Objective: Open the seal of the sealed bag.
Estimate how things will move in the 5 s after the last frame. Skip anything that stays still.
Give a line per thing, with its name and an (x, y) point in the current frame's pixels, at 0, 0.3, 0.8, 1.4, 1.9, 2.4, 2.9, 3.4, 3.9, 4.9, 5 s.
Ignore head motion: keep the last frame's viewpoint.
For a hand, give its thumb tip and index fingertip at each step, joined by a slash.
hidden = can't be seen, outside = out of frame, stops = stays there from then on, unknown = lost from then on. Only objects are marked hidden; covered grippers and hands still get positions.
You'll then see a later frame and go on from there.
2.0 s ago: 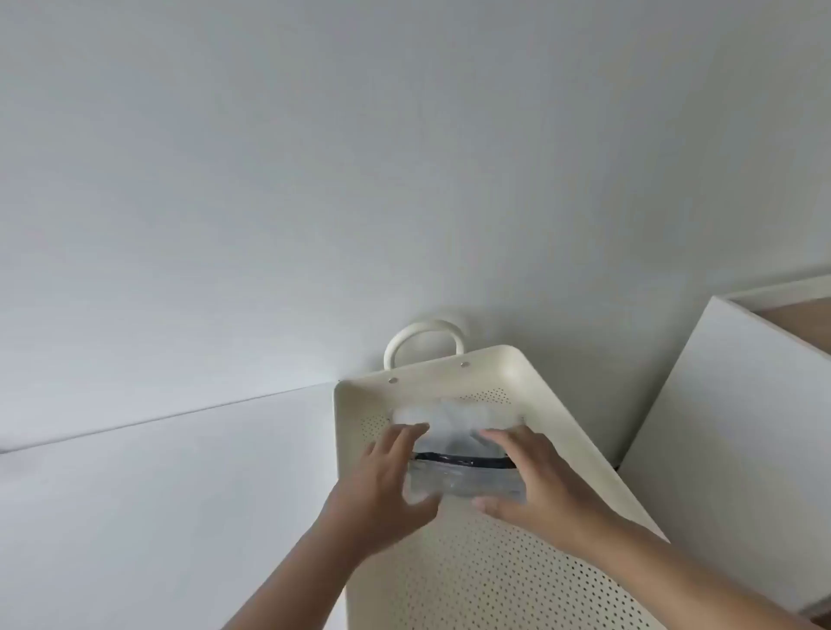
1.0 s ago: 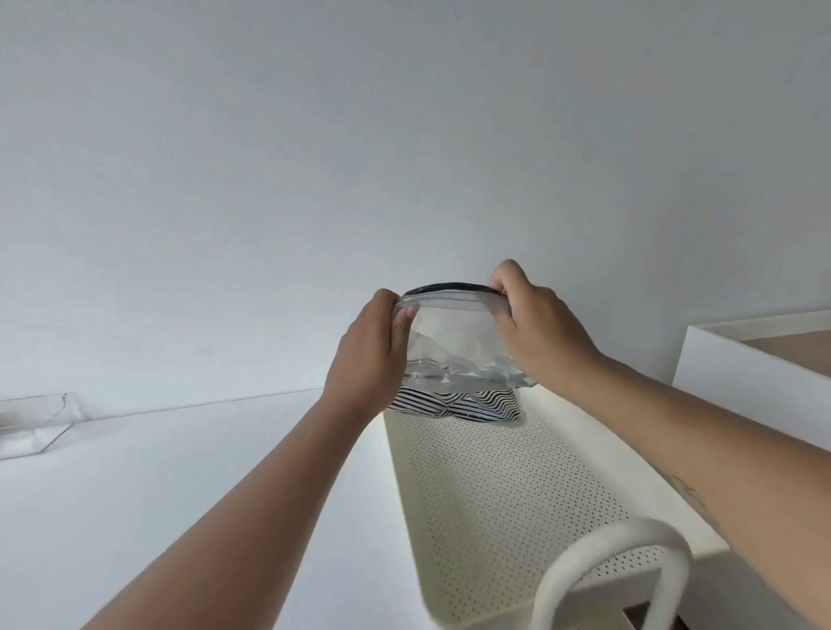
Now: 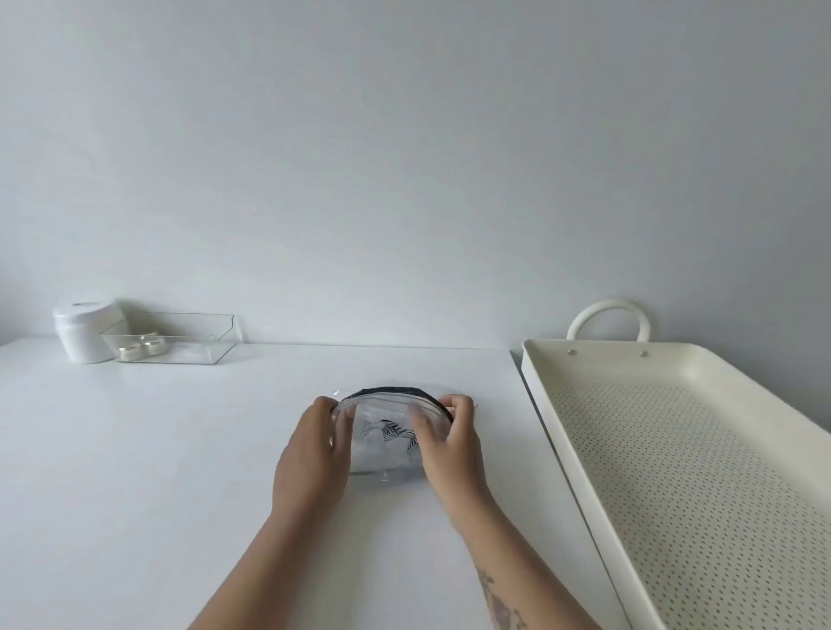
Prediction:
clear plastic zip bag with black seal: (387, 434) (382, 434) (384, 438) (381, 431) (377, 424) (372, 386) (377, 399) (377, 396) (366, 398) (372, 409) (375, 410)
left hand: (347, 407)/(341, 427) (338, 413)/(332, 431) (333, 389)/(319, 434) (338, 403)/(310, 422) (329, 388)/(303, 426) (302, 385)/(299, 389) (294, 407)/(293, 403) (294, 395)/(292, 404) (383, 446)/(375, 392) (334, 391)/(345, 400) (359, 398)/(361, 386)
right hand: (409, 406)/(433, 404) (424, 401)/(420, 414) (437, 385)/(431, 420) (428, 406)/(449, 420) (417, 391)/(452, 426) (439, 384)/(432, 378) (452, 407)/(457, 404) (459, 411)/(453, 399) (402, 415)/(396, 419) (412, 413)/(412, 420) (409, 416)/(406, 418)

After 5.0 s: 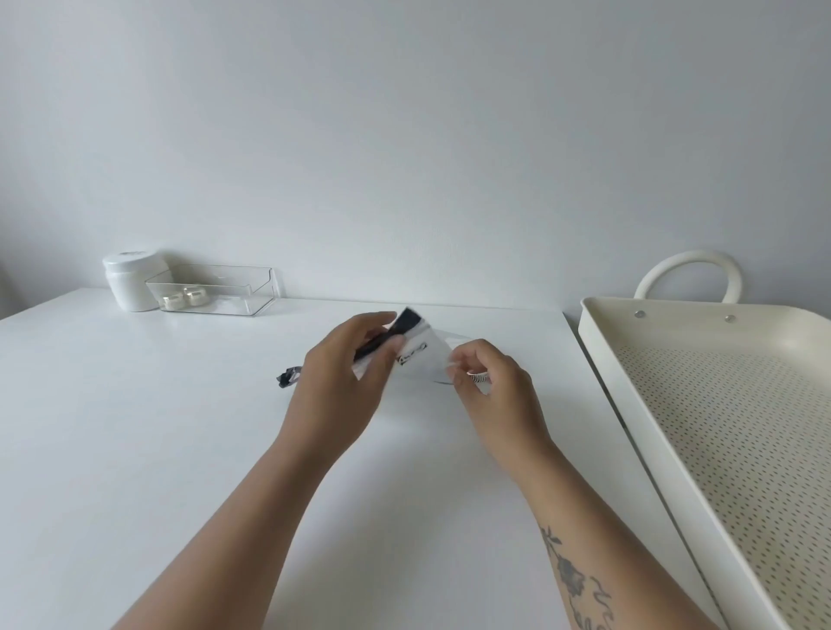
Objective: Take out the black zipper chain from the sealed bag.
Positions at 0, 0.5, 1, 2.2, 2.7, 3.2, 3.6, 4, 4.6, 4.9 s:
clear plastic zip bag with black seal: (415, 356) (428, 354) (419, 351) (399, 365) (395, 366) (397, 366) stops
left hand: (398, 339)/(401, 326) (403, 340)/(413, 346) (408, 349)/(411, 362) (414, 394)/(412, 398) (416, 392)/(415, 392) (415, 394)/(412, 395) (416, 395)/(412, 397) (414, 398)/(412, 404) (417, 387)/(416, 391) (405, 387)/(403, 399)
right hand: (452, 367)/(449, 368) (454, 368)/(446, 354) (427, 358)/(425, 354) (423, 392)/(423, 392) (421, 391)/(419, 388) (419, 393)/(417, 387) (422, 392)/(421, 391) (422, 396)/(422, 397) (423, 386)/(422, 389) (424, 387)/(423, 390)

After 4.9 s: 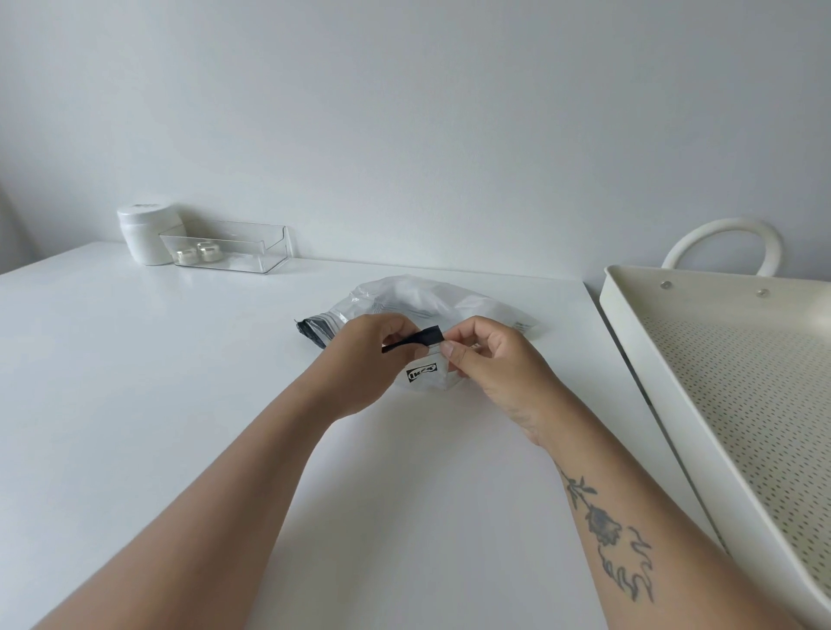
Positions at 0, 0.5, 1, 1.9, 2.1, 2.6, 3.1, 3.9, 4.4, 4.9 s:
right hand: (440, 344)/(440, 347) (445, 338)/(444, 341) (451, 337)/(448, 339) (456, 335)/(449, 335) (450, 337)/(445, 341) (446, 339)/(443, 319) (455, 339)/(453, 337) (451, 338)/(452, 331) (461, 333)/(454, 336) (455, 341)/(452, 342)

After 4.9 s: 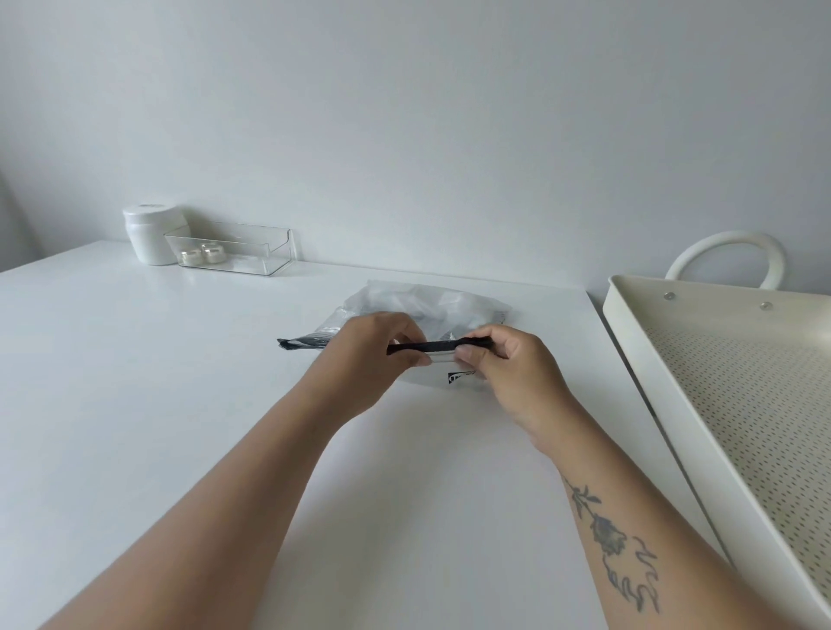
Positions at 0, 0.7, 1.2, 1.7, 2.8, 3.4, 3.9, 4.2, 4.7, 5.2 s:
left hand: (425, 353)/(423, 351) (425, 356)/(426, 357) (424, 356)/(423, 354) (431, 361)/(424, 374) (429, 368)/(425, 362) (428, 366)/(427, 361) (425, 361)/(421, 367) (431, 356)/(427, 363) (419, 353)/(417, 361) (414, 356)/(417, 367)

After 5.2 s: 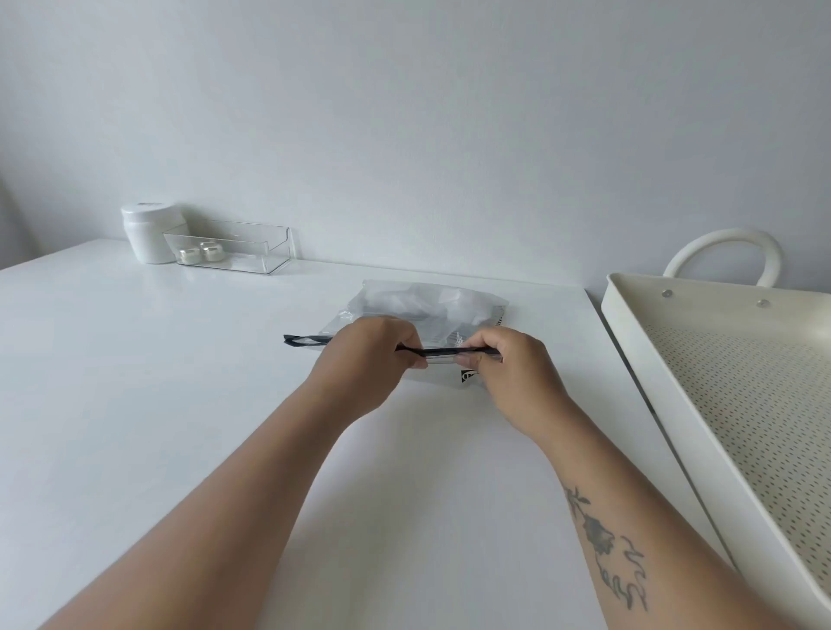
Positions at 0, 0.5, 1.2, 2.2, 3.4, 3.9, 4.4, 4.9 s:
clear plastic zip bag with black seal: (414, 326) (421, 327) (425, 328) (427, 331) (428, 330) stops
left hand: (415, 353)/(418, 364) (440, 358)/(436, 360) (419, 350)/(419, 360) (423, 365)/(425, 369) (421, 362)/(423, 368) (429, 353)/(427, 362) stops
right hand: (459, 354)/(455, 352) (448, 355)/(444, 358) (443, 355)/(441, 348) (448, 361)/(439, 361) (445, 355)/(439, 357) (441, 357)/(435, 362) (452, 353)/(447, 346) (451, 348)/(448, 352)

